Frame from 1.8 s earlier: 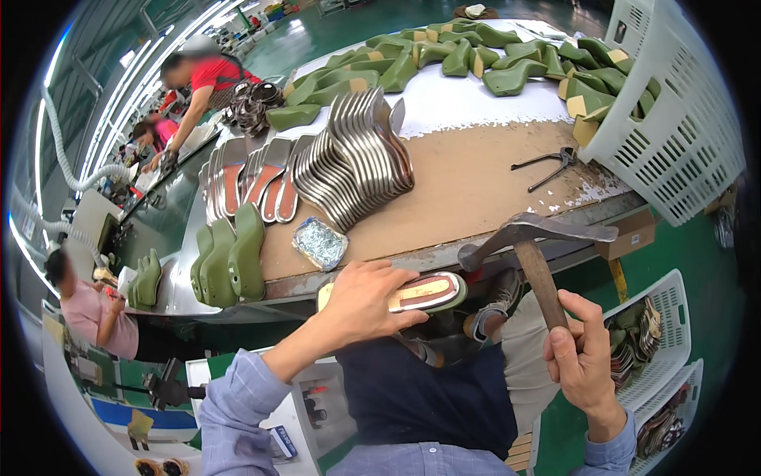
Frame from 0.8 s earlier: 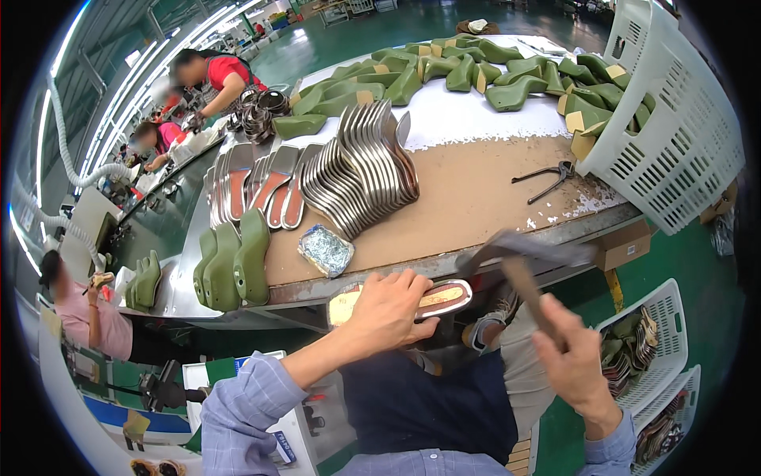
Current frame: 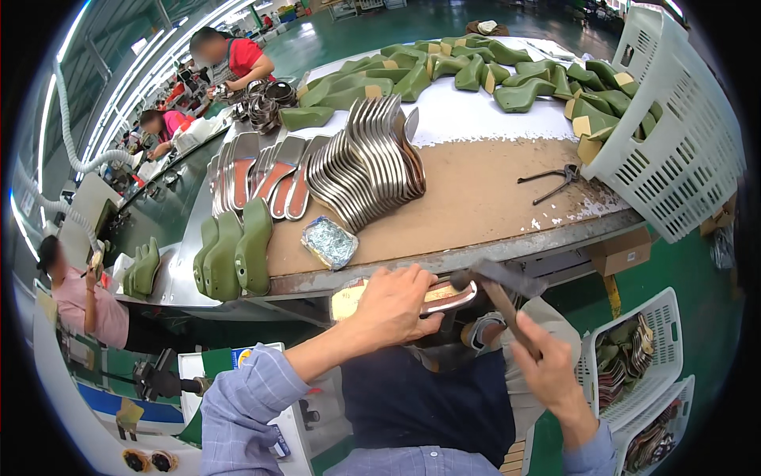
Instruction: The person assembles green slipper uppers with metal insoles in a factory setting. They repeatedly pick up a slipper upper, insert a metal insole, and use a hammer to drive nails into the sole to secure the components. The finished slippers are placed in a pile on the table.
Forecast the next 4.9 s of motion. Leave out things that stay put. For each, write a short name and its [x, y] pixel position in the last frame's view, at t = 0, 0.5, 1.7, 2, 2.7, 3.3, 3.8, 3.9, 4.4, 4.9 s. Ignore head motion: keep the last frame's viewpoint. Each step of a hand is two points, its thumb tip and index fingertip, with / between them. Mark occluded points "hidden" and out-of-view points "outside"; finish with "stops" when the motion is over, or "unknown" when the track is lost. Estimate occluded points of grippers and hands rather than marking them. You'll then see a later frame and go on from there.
hammer with wooden handle: [504, 305] [502, 205] [504, 211] stops
green shoe last with attached insole: [404, 299] [400, 298] [407, 309] [416, 319] [403, 307] [411, 291] [259, 258] [207, 240] [182, 264] [182, 264]
pair of green shoe lasts with insoles: [219, 256] [219, 256] [170, 271] [163, 271] [157, 268] stops
green shoe last with attached insole: [253, 246] [253, 246] [253, 246] [253, 246] [213, 259] [164, 269] stops
left hand: [436, 317]/[432, 281] [291, 260]/[259, 238] [174, 281]/[160, 295] [166, 279]/[147, 285] [214, 291]/[203, 263] [255, 254]/[249, 240] [289, 269]/[248, 245] [232, 250]/[195, 232] [230, 213]/[219, 207] [236, 192]/[233, 199]
right hand: [517, 346]/[522, 316] [524, 234]/[520, 212] [469, 316]/[445, 286] [474, 326]/[459, 292] [464, 318]/[442, 284] [463, 309]/[454, 272] [433, 318]/[441, 256] [455, 290]/[465, 245] [440, 300]/[441, 267] [427, 298]/[427, 272]

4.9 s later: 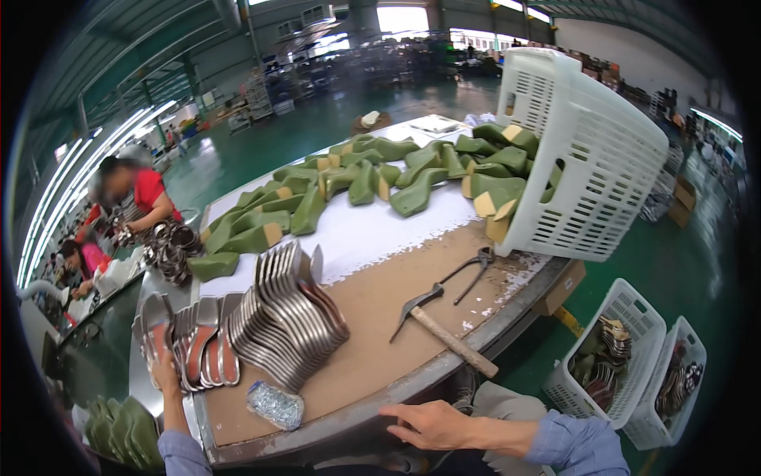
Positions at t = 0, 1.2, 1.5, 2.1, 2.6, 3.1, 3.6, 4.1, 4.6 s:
green shoe last: [497, 188] [476, 183] [413, 199] [362, 239] stops
green shoe last: hidden hidden [490, 216] [493, 218] [470, 203] [358, 437] outside [363, 451] [365, 446]
metal-edged insole: [158, 333] [206, 405] [207, 403] [210, 403] [209, 409] [321, 416] [317, 440] [349, 432] [352, 432]
left hand: [170, 353]/[168, 359] [222, 431]/[222, 425] [222, 430]/[224, 421] [223, 428]/[223, 418] [223, 434]/[217, 423] [329, 455]/[308, 420] outside/[365, 462] [293, 454]/[289, 426] [286, 399]/[278, 396]
right hand: [391, 431]/[382, 410] [493, 203]/[497, 192] [445, 157]/[450, 170] [485, 227]/[470, 212] [471, 194]/[469, 180] [367, 401]/[369, 365] outside/[396, 467] [422, 433]/[407, 403] [414, 436]/[401, 409]

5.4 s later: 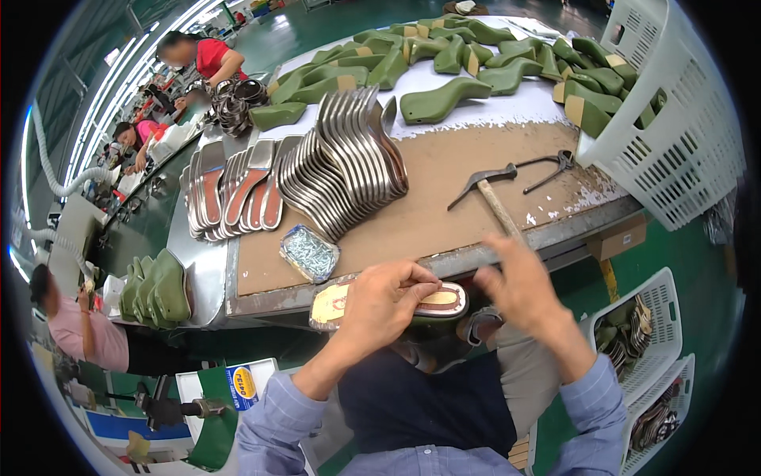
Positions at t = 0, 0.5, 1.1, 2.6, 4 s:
hammer with wooden handle: [495, 203] [525, 192] [557, 269] [561, 233] [495, 202]
green shoe last: [390, 314] [397, 314] [396, 313] [396, 312] [183, 285]
left hand: [431, 287]/[431, 278] [443, 289]/[441, 285] [447, 296]/[446, 291] [434, 320]/[422, 280] [203, 299]/[186, 303]
right hand: [479, 274]/[490, 237] [534, 242]/[534, 208] [555, 343]/[570, 303] [580, 317]/[602, 260] [511, 253]/[507, 227]

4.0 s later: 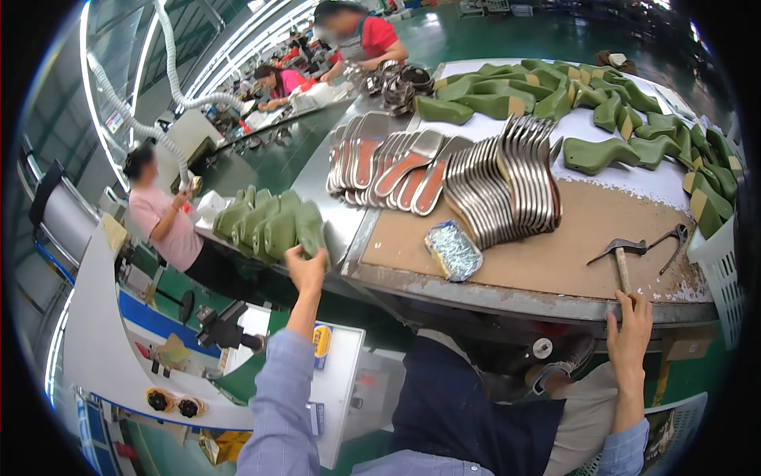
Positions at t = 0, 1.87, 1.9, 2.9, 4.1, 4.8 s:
hammer with wooden handle: [622, 268] [467, 317] [471, 316] [501, 321] [645, 272] [645, 272]
green shoe last: [309, 228] [406, 220] [410, 219] [415, 267] [321, 224] [321, 224]
metal-edged insole: hidden [425, 211] [430, 211] [418, 237] [340, 232] [340, 232]
metal-edged insole: hidden hidden hidden [551, 176] [551, 176] [681, 186]
left hand: [322, 249]/[301, 246] [426, 230]/[400, 210] [436, 231]/[407, 208] [419, 245]/[430, 241] [422, 209]/[415, 189] [600, 198]/[596, 161]
right hand: [615, 319]/[623, 294] [509, 359]/[499, 333] [512, 357]/[499, 331] [505, 351]/[504, 338] [594, 252]/[601, 238] [659, 235]/[653, 220]

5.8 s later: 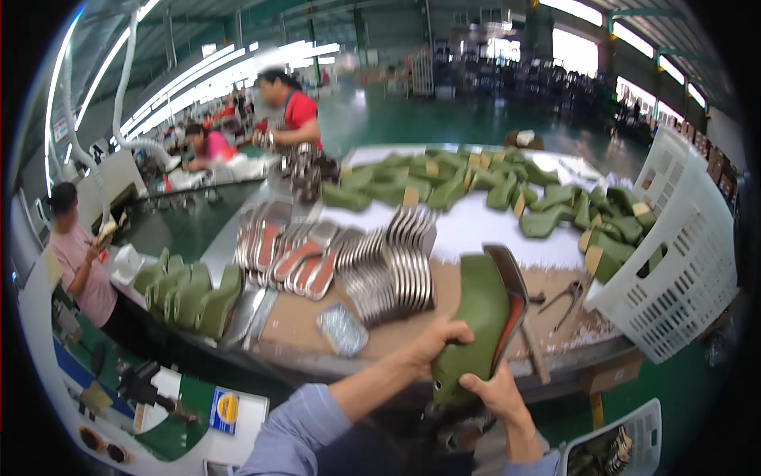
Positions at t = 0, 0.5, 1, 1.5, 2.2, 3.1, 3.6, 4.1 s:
hammer with wooden handle: [531, 339] [531, 339] [531, 339] [531, 339] [531, 339] [524, 319] [522, 371] [489, 405]
green shoe last: [473, 324] [397, 404] [392, 397] [390, 393] [387, 396] [395, 401] stops
metal-edged insole: [511, 309] [387, 382] [377, 389] [379, 391] [378, 391] [407, 392] stops
left hand: [470, 336]/[487, 318] [344, 351]/[347, 338] [348, 330]/[342, 325] [338, 323]/[331, 322] [334, 320]/[336, 315] [433, 396]/[433, 391] stops
right hand: [461, 378]/[472, 336] [438, 412]/[436, 376] [434, 417]/[428, 384] [430, 416]/[427, 386] [430, 418]/[425, 387] [526, 346]/[532, 324] [531, 415]/[538, 385] [504, 448]/[509, 416]

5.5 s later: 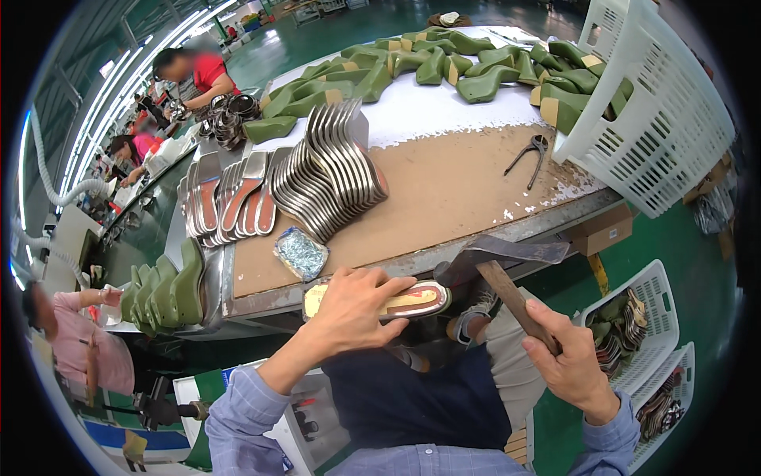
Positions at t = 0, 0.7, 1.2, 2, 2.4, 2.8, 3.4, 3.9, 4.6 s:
hammer with wooden handle: [505, 287] [478, 282] [483, 271] [488, 298] [483, 197] [475, 197] [477, 199] [475, 203] [481, 218]
green shoe last: [380, 308] [375, 311] [372, 312] [379, 314] [390, 287] [169, 305] [180, 285] [194, 253] [194, 253]
metal-edged insole: [378, 299] [378, 301] [376, 299] [380, 301] [397, 264] [294, 275] [221, 280] hidden hidden
metal-edged insole: [243, 193] [243, 193] [243, 193] [243, 193] [243, 193] [243, 193] [243, 193] [243, 194] [234, 257]
left hand: [401, 323]/[410, 282] [408, 320]/[412, 282] [410, 322]/[409, 283] [417, 323]/[412, 283] [404, 306]/[398, 237] [206, 305]/[195, 313] [199, 301]/[179, 303] [246, 216]/[233, 207] [249, 272]/[254, 267]
right hand: [525, 347]/[528, 303] [517, 337]/[511, 301] [510, 331]/[512, 292] [507, 330]/[500, 302] [501, 236]/[492, 223] [491, 237]/[487, 226] [491, 235]/[487, 227] [488, 243]/[486, 234] [531, 133]/[537, 111]

